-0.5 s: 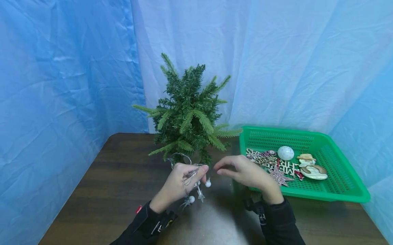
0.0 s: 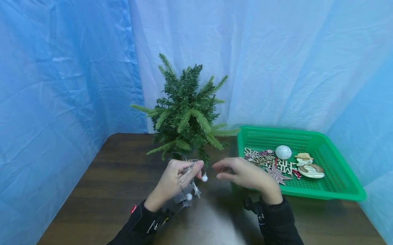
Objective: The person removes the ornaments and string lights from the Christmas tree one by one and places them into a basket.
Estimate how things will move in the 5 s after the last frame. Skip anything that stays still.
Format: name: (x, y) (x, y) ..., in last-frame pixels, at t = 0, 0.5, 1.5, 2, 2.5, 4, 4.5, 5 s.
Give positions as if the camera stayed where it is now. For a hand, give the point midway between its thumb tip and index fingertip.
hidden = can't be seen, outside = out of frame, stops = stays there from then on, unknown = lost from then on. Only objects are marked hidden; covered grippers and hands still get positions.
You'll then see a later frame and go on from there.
star and ball string lights with clear battery box: (188, 178) (191, 178) (203, 170) (215, 173) (218, 175) (205, 188) (207, 199) (210, 201)
left hand: (199, 171) (201, 170) (207, 159) (219, 165) (221, 170) (208, 184) (211, 196) (211, 197)
right hand: (213, 172) (204, 186) (218, 172) (225, 168) (225, 171) (236, 184) stops

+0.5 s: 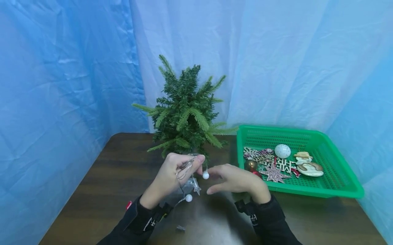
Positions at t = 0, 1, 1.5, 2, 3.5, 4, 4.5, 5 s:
star and ball string lights with clear battery box: (189, 174) (201, 167) (213, 169) (216, 172) (203, 184) (206, 196) (209, 197) (195, 183)
left hand: (199, 166) (205, 156) (217, 162) (219, 167) (206, 181) (210, 193) (209, 194) (193, 178)
right hand: (203, 183) (216, 169) (223, 166) (223, 168) (234, 181) stops

